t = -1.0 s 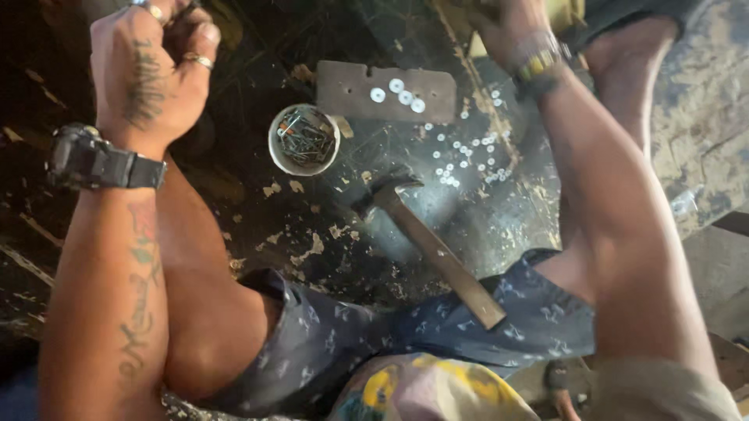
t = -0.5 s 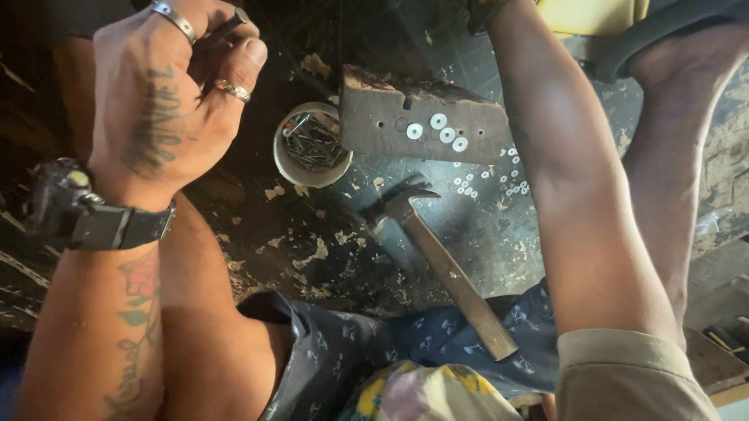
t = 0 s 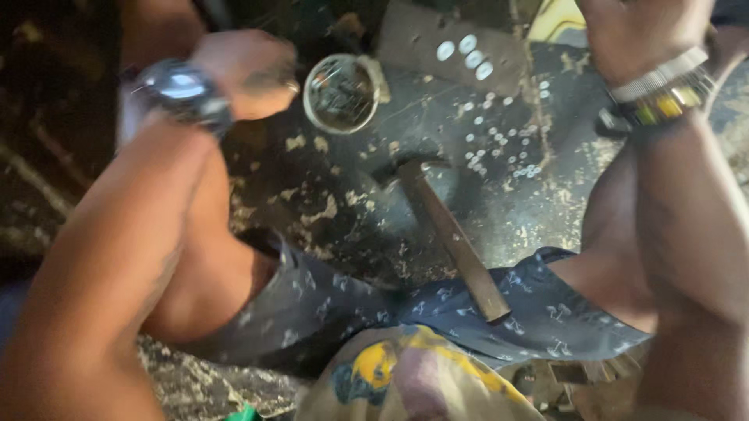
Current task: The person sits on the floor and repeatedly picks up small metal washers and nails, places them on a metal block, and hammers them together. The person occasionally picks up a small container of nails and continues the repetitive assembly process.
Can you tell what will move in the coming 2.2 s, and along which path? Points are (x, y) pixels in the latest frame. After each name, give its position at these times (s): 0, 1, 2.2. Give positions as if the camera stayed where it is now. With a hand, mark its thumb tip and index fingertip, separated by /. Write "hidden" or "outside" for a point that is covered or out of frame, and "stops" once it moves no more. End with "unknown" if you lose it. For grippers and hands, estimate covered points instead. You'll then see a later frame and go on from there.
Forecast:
left hand: (283, 84)/(279, 76) (487, 171)/(501, 138) (327, 48)/(329, 52)
right hand: (604, 6)/(605, 4) (486, 193)/(487, 130) (434, 170)/(432, 157)

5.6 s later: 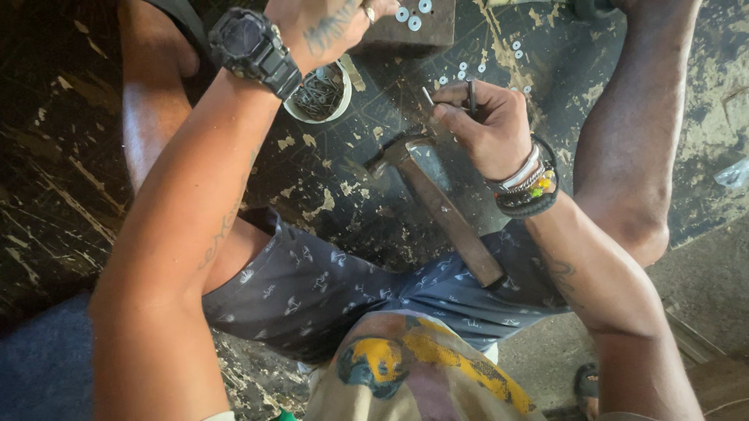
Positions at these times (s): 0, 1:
small silver nail: (428, 97) (440, 79)
right hand: (440, 111)/(437, 103) (448, 93)/(445, 82)

